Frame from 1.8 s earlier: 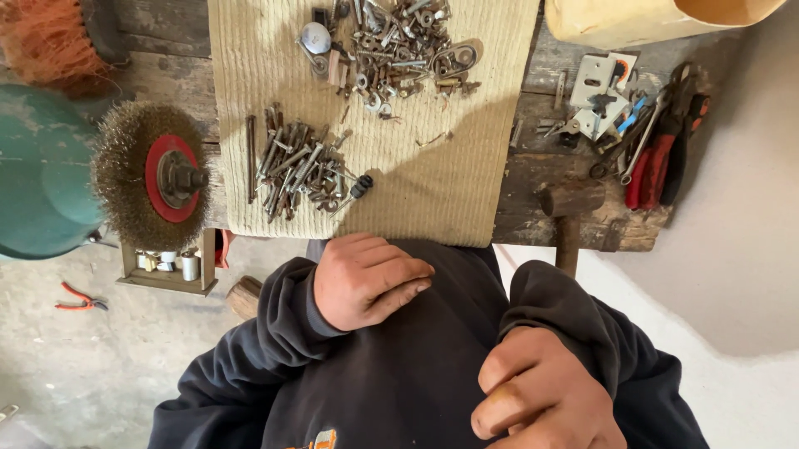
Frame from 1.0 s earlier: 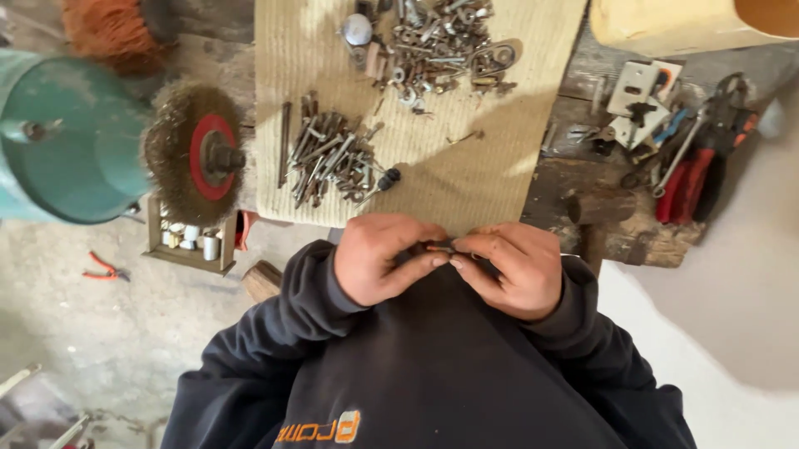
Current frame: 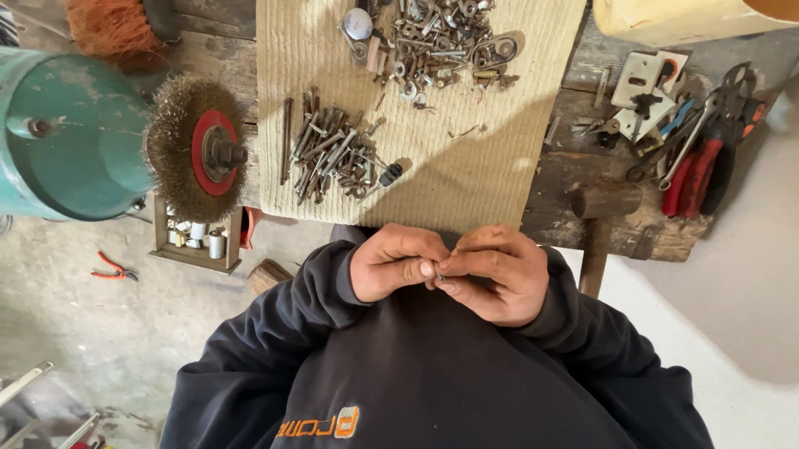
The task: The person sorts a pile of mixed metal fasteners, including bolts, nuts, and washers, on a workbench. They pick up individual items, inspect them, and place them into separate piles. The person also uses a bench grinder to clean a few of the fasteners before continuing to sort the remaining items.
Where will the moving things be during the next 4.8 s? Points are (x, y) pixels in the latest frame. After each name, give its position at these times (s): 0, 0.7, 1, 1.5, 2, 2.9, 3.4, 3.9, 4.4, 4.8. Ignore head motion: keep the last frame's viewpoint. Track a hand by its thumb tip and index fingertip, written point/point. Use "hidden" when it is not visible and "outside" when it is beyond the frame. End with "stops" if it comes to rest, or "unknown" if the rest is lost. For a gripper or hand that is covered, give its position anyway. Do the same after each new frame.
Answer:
small silver metal fitting: (438, 271) (460, 256) (529, 200) (629, 120) hidden hidden hidden hidden hidden hidden
short dark bolt: hidden hidden hidden hidden (495, 84) (427, 212) (431, 217) (422, 210) hidden hidden
left hand: (431, 269)/(443, 277) (450, 264)/(453, 258) (441, 235)/(439, 230) (432, 240)/(427, 227) (425, 238)/(421, 228) (427, 221)/(417, 217) (429, 221)/(417, 217) (420, 216)/(413, 211) (364, 171)/(350, 165) (403, 192)/(393, 156)
right hand: (443, 279)/(450, 263) (459, 262)/(476, 250) (560, 181)/(568, 187) (625, 129)/(637, 113) (493, 94)/(503, 73) (430, 215)/(432, 199) (440, 212)/(444, 213) (431, 201)/(443, 222) (520, 88)/(522, 80) (439, 176)/(438, 166)

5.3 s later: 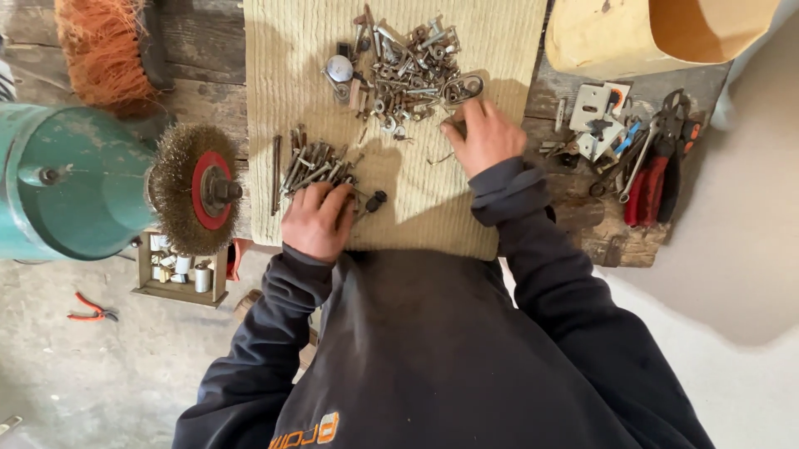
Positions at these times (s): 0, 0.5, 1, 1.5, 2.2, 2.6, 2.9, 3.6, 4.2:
hollow brass sleeve: hidden hidden hidden (439, 195) (411, 228) (402, 246) (398, 241) (376, 214) (411, 242)
small brass threaded plug: hidden hidden hidden hidden (421, 230) (410, 250) (406, 244) (417, 155) (448, 230)
small steel screw: (447, 121) (406, 210) hidden hidden hidden hidden hidden hidden hidden
left hand: (348, 202)/(348, 187) (366, 205)/(363, 186) (364, 215)/(367, 195) (403, 217)/(402, 187) (414, 242)/(408, 227) (398, 252)/(407, 246) (395, 248)/(404, 240) (380, 227)/(378, 211) (406, 252)/(407, 234)
right hand: (446, 128)/(465, 122) (402, 207)/(408, 196) (456, 119)/(468, 108) (440, 197)/(439, 185) (426, 239)/(432, 230) (396, 273)/(410, 250) (394, 269)/(405, 250) (419, 162)/(425, 149) (453, 236)/(435, 231)

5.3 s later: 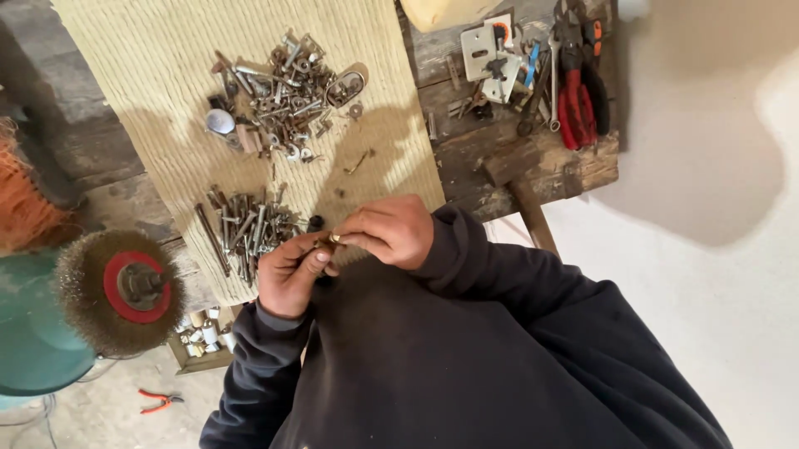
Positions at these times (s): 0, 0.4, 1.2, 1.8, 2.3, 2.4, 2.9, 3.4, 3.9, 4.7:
hollow brass sleeve: (325, 243) (341, 245) (346, 267) (352, 292) (354, 279) (351, 277) (132, 387) outside (1, 424) (5, 397)
small brass threaded plug: (335, 237) (344, 234) (357, 262) (376, 273) (370, 268) (369, 265) (363, 237) (362, 222) (362, 211) (370, 174)
left hand: (325, 254)/(331, 240) (348, 261)/(346, 244) (361, 273)/(354, 258) (359, 299)/(353, 281) (361, 295)/(346, 276) (359, 294)/(343, 275) (138, 396)/(119, 398) outside (10, 422)/(9, 425) (10, 400)/(16, 394)
right hand: (343, 246)/(339, 235) (348, 236)/(343, 224) (366, 264)/(355, 252) (380, 277)/(374, 260) (373, 278)/(370, 261) (372, 276)/(369, 260) (368, 241)/(362, 230) (369, 225)/(360, 215) (366, 213)/(358, 202) (377, 178)/(369, 164)

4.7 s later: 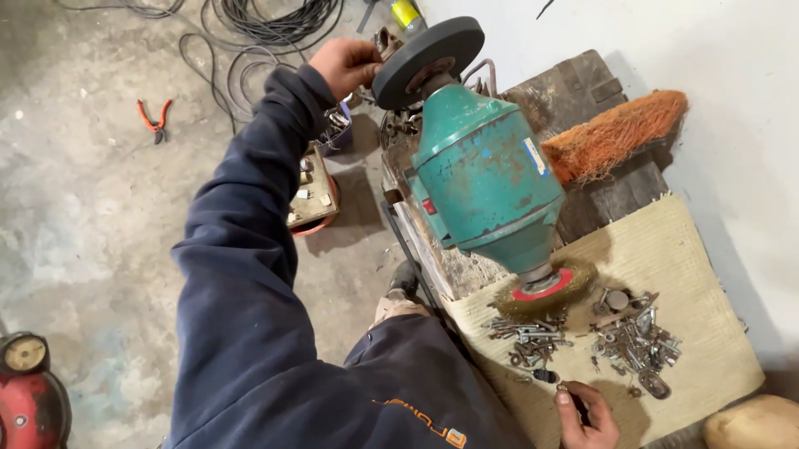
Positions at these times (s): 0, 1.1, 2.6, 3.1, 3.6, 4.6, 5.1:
hollow brass sleeve: (381, 62) (377, 74) outside (578, 429) (618, 444) (581, 409) (539, 413)
small brass threaded plug: (562, 387) (558, 380) (537, 405) (575, 443) outside outside (566, 443)
left hand: (379, 67)/(378, 68) (376, 74)/(377, 77) (561, 448)/(570, 439) (575, 418)/(582, 422) outside/(625, 441) (578, 421)/(586, 410) (542, 414)/(555, 406)
right hand: (562, 394)/(570, 387) (561, 386)/(569, 379) (539, 410)/(544, 401) (573, 448)/(588, 444) outside outside (560, 447)/(577, 445)

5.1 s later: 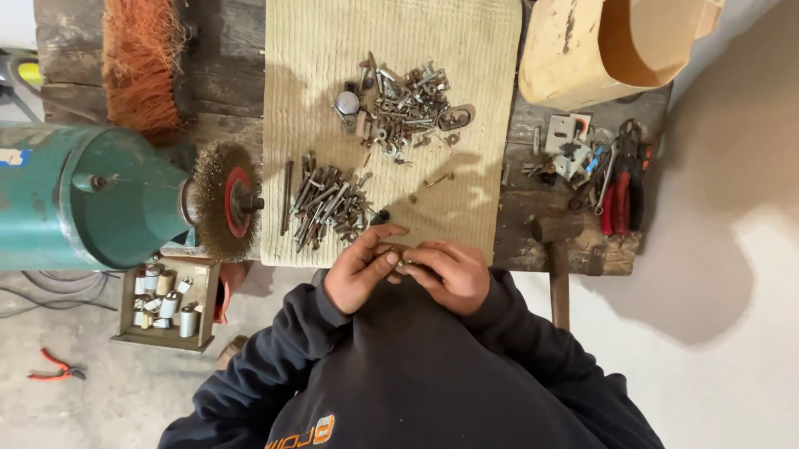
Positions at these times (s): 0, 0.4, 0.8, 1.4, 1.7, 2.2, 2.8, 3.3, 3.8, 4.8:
oval metal plate: (456, 117) (456, 117) (456, 117) (456, 117) (456, 117) (456, 117) (456, 117) (456, 117) (457, 107) (560, 141)
hollow brass sleeve: (395, 256) (430, 244) hidden hidden hidden hidden hidden hidden hidden hidden
small brass threaded plug: (406, 262) (445, 251) (532, 170) (630, 81) (630, 78) (633, 77) hidden hidden hidden hidden
left hand: (392, 256)/(401, 232) (425, 255)/(430, 220) (463, 245)/(472, 227) (456, 241)/(462, 233) (456, 243)/(461, 234) (454, 244)/(459, 236) (442, 247)/(446, 235) (423, 243)/(426, 230) (412, 244)/(416, 230) (435, 248)/(438, 235)
right hand: (409, 269)/(411, 253) (439, 258)/(440, 238) (547, 186)/(549, 174) (630, 87)/(639, 76) (631, 86)/(640, 76) (639, 78)/(644, 70) (668, 71)/(672, 59) (496, 163)/(493, 143) (465, 121)/(470, 99) (562, 143)/(571, 133)

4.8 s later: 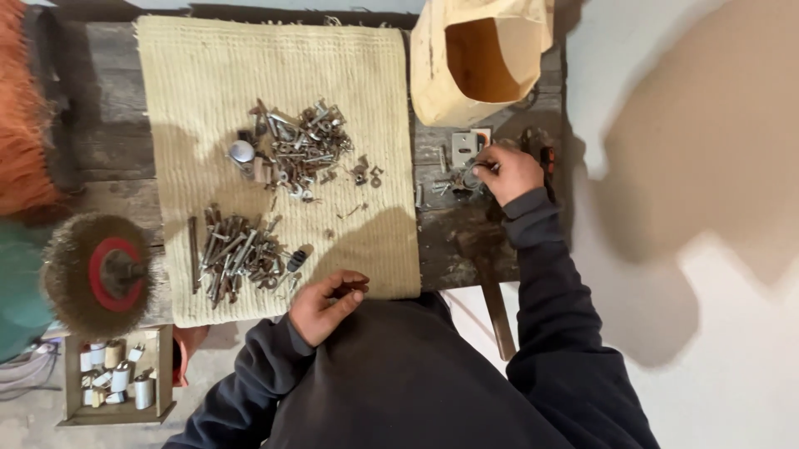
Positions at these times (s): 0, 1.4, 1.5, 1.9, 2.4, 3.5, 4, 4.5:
thin rusty screw: (356, 210) (356, 210) (356, 210) (356, 210) (342, 213) (372, 184) hidden hidden
left hand: (357, 295)/(362, 279) (299, 283)/(278, 243) (300, 277)/(289, 245) (276, 261)/(267, 234) (295, 272)/(291, 251) (324, 275)/(325, 257) (317, 265)/(315, 241) (275, 264)/(272, 247)
right hand: (477, 168)/(485, 157) (314, 246)/(331, 241) (329, 238)/(343, 234) (353, 230)/(359, 220) (342, 220)/(345, 215) (367, 191)/(370, 175) (344, 220)/(346, 208) (357, 201)/(361, 191)

